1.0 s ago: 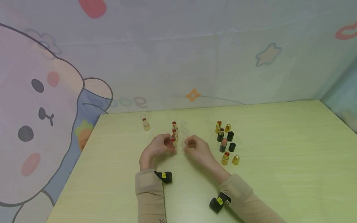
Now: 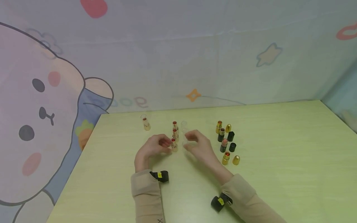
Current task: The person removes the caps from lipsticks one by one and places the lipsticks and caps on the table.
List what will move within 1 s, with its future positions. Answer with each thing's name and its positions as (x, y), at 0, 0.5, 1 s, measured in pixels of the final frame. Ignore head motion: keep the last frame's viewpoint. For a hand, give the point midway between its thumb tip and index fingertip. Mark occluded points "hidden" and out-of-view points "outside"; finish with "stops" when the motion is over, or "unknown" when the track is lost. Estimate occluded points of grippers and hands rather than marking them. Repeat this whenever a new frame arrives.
left hand: (177, 145) (163, 133) (151, 127)
right hand: (189, 138) (183, 129) (172, 121)

